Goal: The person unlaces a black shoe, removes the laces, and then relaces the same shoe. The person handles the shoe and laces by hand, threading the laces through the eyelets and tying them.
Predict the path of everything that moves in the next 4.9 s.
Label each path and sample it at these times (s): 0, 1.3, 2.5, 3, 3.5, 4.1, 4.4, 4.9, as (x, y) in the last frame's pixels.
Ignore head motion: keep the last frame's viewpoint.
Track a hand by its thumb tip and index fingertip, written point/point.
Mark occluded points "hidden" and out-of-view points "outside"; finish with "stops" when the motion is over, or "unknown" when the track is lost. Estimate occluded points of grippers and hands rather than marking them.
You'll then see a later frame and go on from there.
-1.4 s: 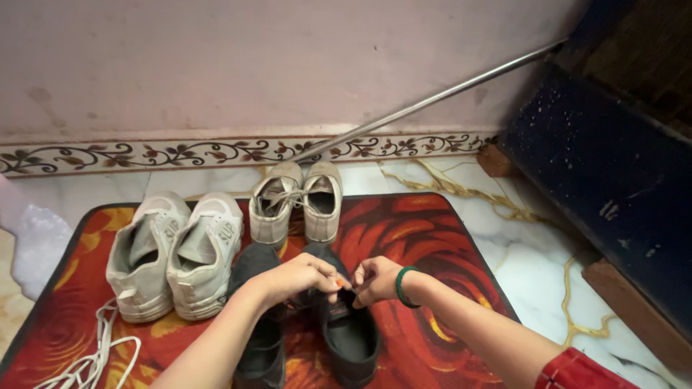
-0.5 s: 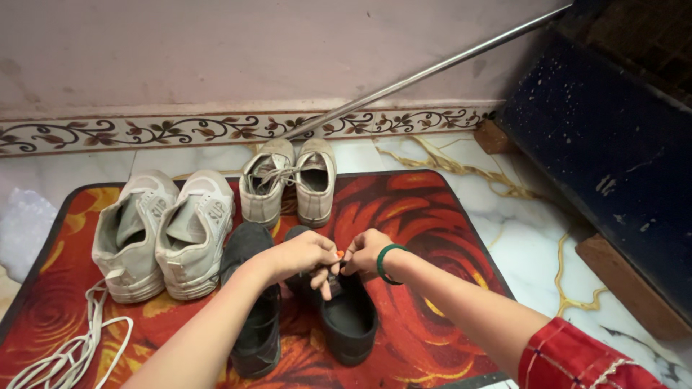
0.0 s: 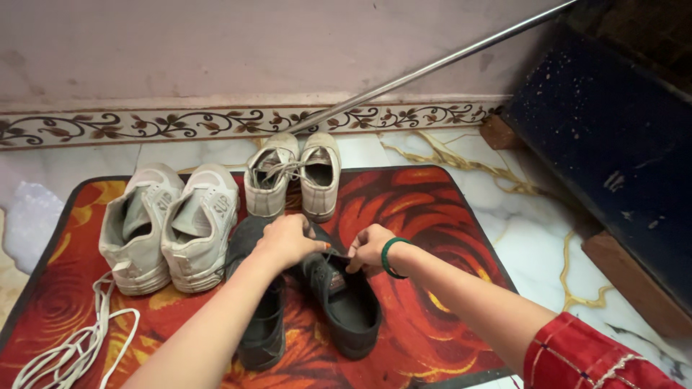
black shoelace: (334, 257) (320, 259) (320, 250) (331, 245) (317, 255) (322, 241) (324, 245) hidden
left hand: (326, 249)/(307, 239) (324, 285)/(304, 270) (319, 280)/(305, 270) (317, 280)/(302, 269) (318, 279)/(306, 272) (323, 279)/(313, 268) (321, 278)/(305, 273) (321, 281)/(311, 274)
right hand: (349, 268)/(354, 258) (330, 266)/(321, 255) (325, 247)/(326, 243) (343, 228)/(340, 231) (323, 267)/(322, 257) (336, 236)/(333, 229) (330, 242)/(332, 233) (320, 264)/(322, 254)

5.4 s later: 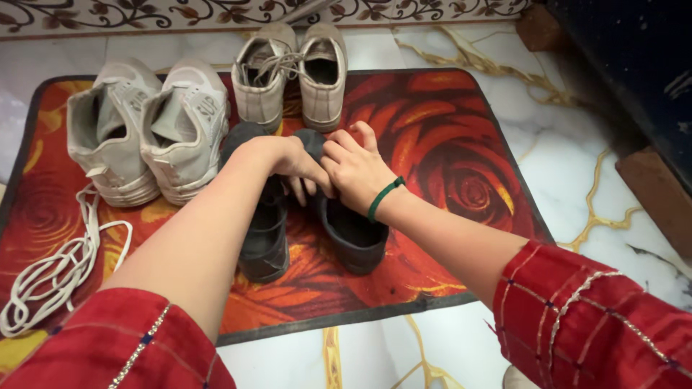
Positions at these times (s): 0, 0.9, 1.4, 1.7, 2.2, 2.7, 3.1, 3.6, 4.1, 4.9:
black shoelace: hidden hidden hidden hidden hidden (324, 168) (347, 157) (330, 163) (320, 172) (326, 170)
right hand: (331, 181)/(328, 169) (329, 193)/(324, 174) (332, 196)/(325, 175) (331, 191)/(325, 175) (332, 189)/(331, 176) (340, 180)/(340, 168) (376, 140)/(384, 132) (348, 177)/(339, 143) (328, 194)/(328, 184) (338, 178)/(339, 169)

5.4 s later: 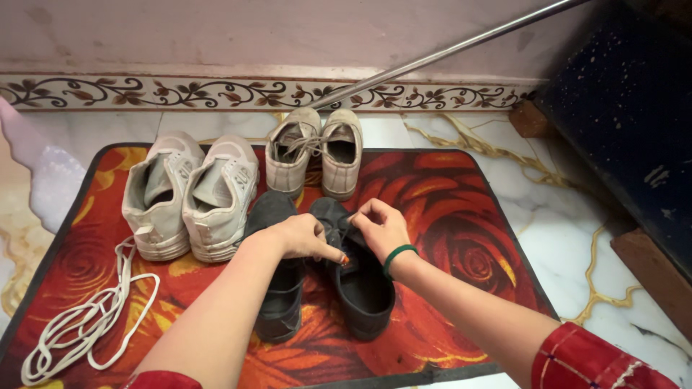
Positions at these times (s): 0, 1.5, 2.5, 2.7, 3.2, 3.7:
black shoelace: (345, 227) (347, 235) (300, 214) (321, 194) (329, 206) (332, 204)
left hand: (339, 262)/(314, 259) (333, 240)/(319, 249) (274, 171)/(276, 170) (312, 153)/(315, 158) (330, 191)/(336, 213) (340, 188)/(337, 208)
right hand: (356, 216)/(358, 221) (361, 231)/(363, 222) (344, 240)/(354, 228) (325, 238)/(333, 226) (324, 199)/(330, 199) (343, 193)/(344, 192)

